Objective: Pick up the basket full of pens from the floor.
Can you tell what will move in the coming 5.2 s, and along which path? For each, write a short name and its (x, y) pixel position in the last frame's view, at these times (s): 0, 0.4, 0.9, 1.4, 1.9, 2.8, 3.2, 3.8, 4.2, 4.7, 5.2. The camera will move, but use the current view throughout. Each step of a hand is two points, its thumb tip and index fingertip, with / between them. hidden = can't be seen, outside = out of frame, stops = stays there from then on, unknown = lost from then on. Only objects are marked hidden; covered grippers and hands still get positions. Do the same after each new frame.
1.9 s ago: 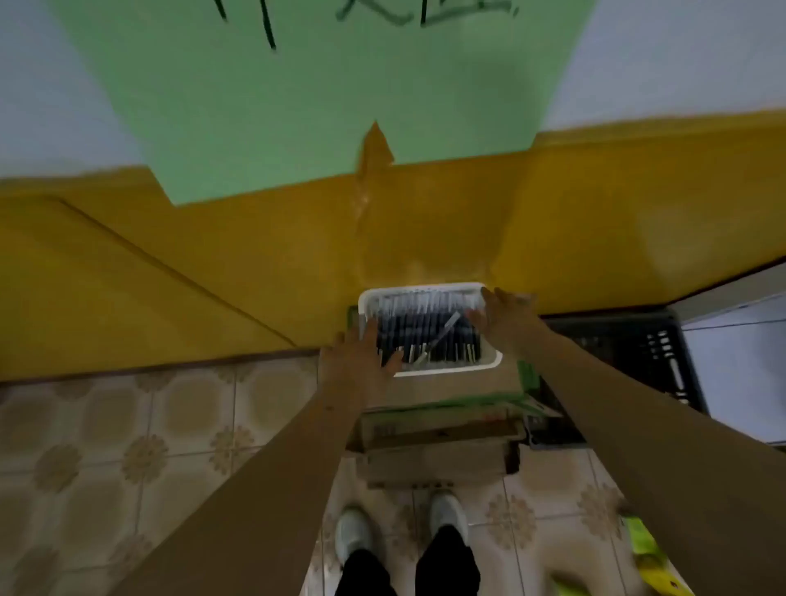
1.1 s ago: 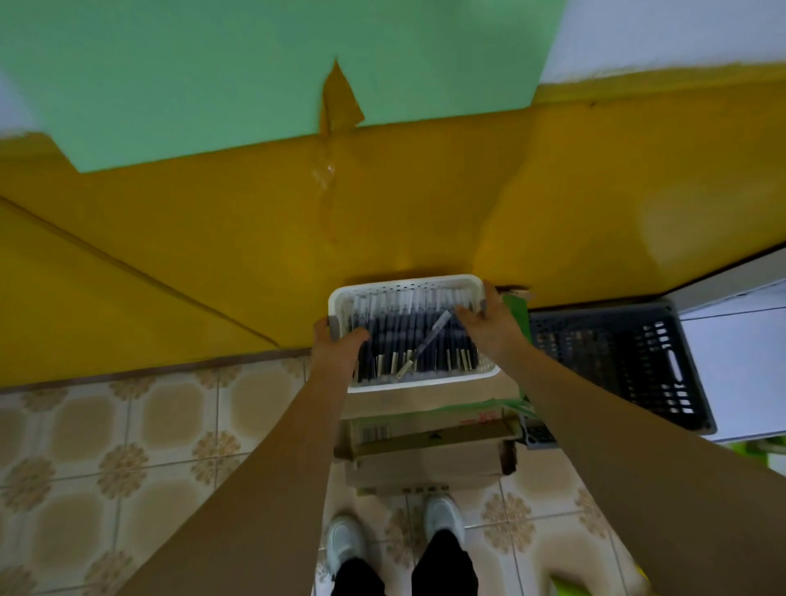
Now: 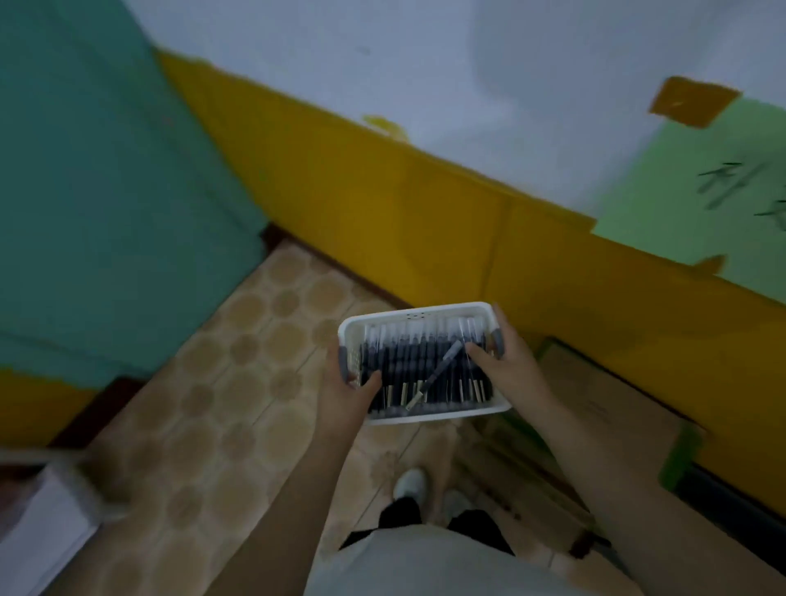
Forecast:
white plastic basket: (424, 362) (258, 467) outside outside outside hidden hidden hidden hidden hidden hidden
left hand: (373, 374)/(338, 333) (205, 516)/(134, 511) outside outside outside unknown
right hand: (459, 343)/(488, 302) (271, 434)/(287, 362) outside outside outside unknown

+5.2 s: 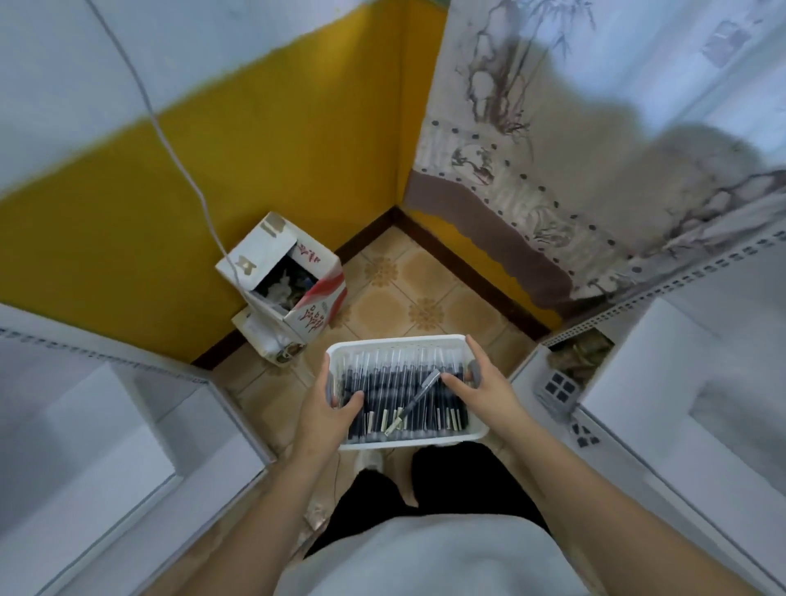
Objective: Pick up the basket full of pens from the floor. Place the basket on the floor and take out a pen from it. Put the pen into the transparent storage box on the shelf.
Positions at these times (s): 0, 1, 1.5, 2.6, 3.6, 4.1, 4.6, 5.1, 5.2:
white plastic basket: (404, 391) (399, 442) stops
bunch of black pens: hidden hidden hidden (390, 450) (389, 448) (389, 449) (395, 433) (446, 431) (471, 432)
left hand: (362, 392)/(324, 351) (389, 460)/(374, 458) (391, 462)/(375, 462) (409, 454)/(382, 461) (405, 457)/(393, 455) (406, 458)/(398, 456) (414, 443)/(407, 440) (467, 442)/(457, 428) (493, 442)/(485, 426)
right hand: (439, 369)/(464, 331) (415, 428)/(410, 402) (415, 423)/(415, 405) (389, 448)/(394, 442) (392, 440)/(399, 451) (393, 431)/(401, 444) (405, 406)/(406, 399) (466, 405)/(453, 394) (495, 405)/(474, 392)

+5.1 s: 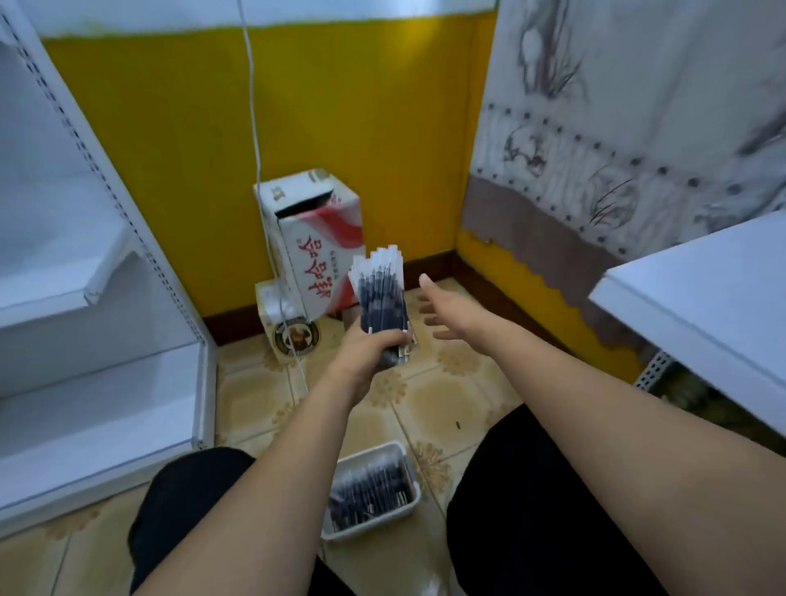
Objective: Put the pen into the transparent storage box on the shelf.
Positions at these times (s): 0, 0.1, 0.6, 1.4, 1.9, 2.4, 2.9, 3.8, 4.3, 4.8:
bunch of black pens: (381, 304) (404, 272) (728, 106) outside outside outside outside outside outside outside
left hand: (410, 338)/(403, 320) (440, 308)/(434, 287) (783, 189)/(762, 169) outside outside outside outside outside outside outside
right hand: (420, 273)/(418, 295) (449, 235)/(437, 264) outside outside outside outside outside outside outside outside

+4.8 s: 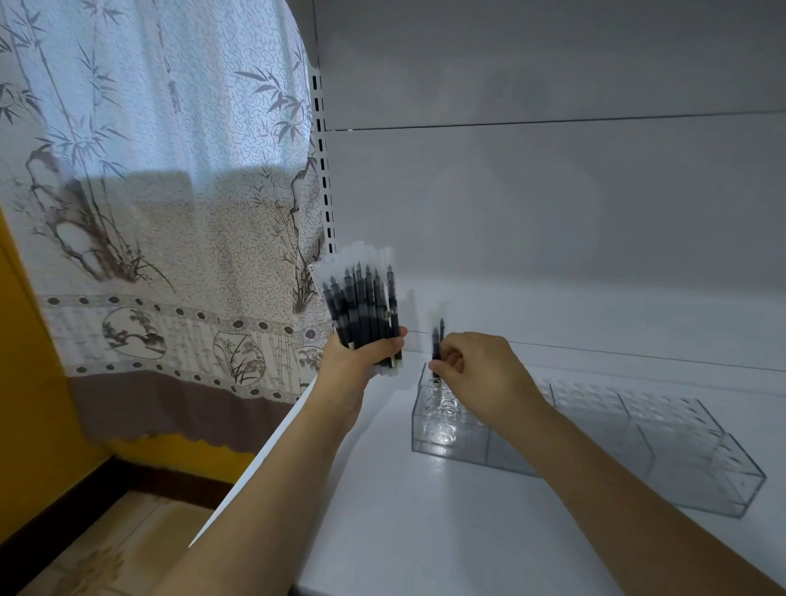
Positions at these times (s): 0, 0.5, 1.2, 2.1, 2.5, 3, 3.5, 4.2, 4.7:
bunch of black pens: (362, 310) (384, 317) (357, 309) (392, 323) (379, 319) (353, 363) (342, 370) (369, 379) (346, 374)
black pen with clear cap: hidden (424, 313) (442, 340) hidden hidden hidden hidden hidden hidden
black pen with clear cap: hidden hidden hidden (423, 315) (460, 313) (443, 351) (435, 368) (435, 374) hidden
black pen with clear cap: hidden hidden hidden hidden (406, 342) (389, 373) (382, 380) (459, 344) (436, 378)
left hand: (401, 344)/(397, 328) (423, 365)/(428, 334) (402, 348)/(395, 326) (429, 370)/(427, 350) (410, 355)/(407, 345) (393, 389)/(380, 379) (391, 398)/(379, 381) (398, 409)/(394, 401) (391, 401)/(382, 384)
right hand: (431, 359)/(441, 367) (423, 316)/(428, 318) (431, 336)/(447, 346) (419, 322)/(429, 319) (455, 302)/(450, 316) (436, 335)/(452, 351) (420, 357)/(458, 378) (454, 314)/(463, 333) (421, 353)/(449, 370)

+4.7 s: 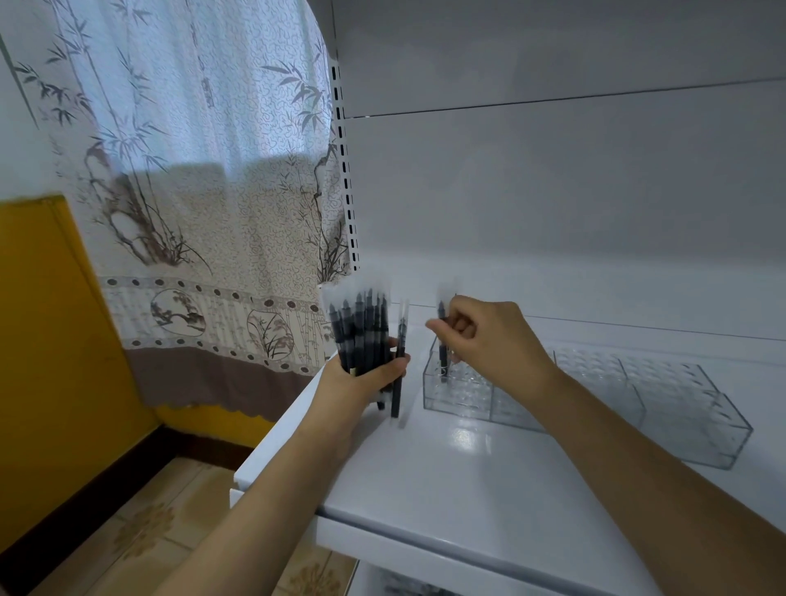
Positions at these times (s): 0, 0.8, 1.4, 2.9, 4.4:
black pen with clear cap: (399, 365) (429, 345) (442, 352) (447, 364) (447, 364)
black pen with clear cap: hidden hidden hidden (406, 346) (423, 342)
left hand: (403, 362)/(396, 347) (413, 369)/(409, 349) (408, 366)/(405, 352) (412, 383)/(414, 357) (416, 379)/(416, 353)
right hand: (430, 318)/(454, 334) (434, 291)/(444, 307) (429, 314)/(453, 325) (506, 251)/(508, 277) (430, 294)/(436, 298)

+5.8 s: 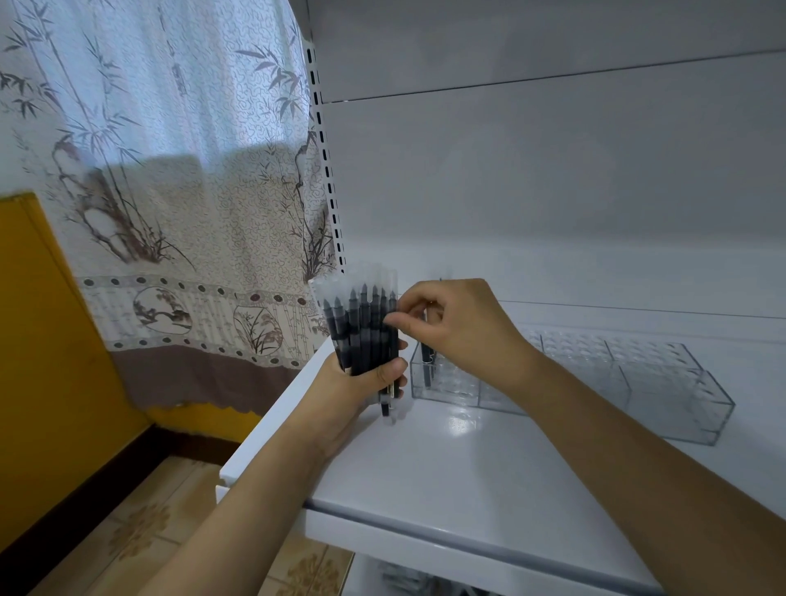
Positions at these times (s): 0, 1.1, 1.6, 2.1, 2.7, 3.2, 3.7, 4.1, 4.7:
black pen with clear cap: (393, 332) (446, 320) hidden hidden hidden hidden hidden hidden hidden
black pen with clear cap: hidden hidden (394, 342) (462, 304) (451, 316) (449, 324) hidden hidden hidden
black pen with clear cap: hidden hidden hidden hidden hidden hidden (400, 327) (462, 304) (446, 330)
left hand: (402, 363)/(400, 342) (395, 359)/(397, 345) (405, 367)/(399, 340) (396, 359)/(400, 347) (395, 359)/(400, 346) (399, 363)/(402, 348) (410, 375)/(413, 357) (394, 359)/(399, 346) (396, 352)/(396, 345)
right hand: (388, 314)/(397, 316) (441, 302)/(458, 318) (389, 318)/(401, 317) (470, 255)/(471, 262) (447, 278)/(452, 284) (435, 273)/(449, 277) (392, 296)/(402, 300) (466, 246)/(468, 262) (434, 293)/(449, 304)

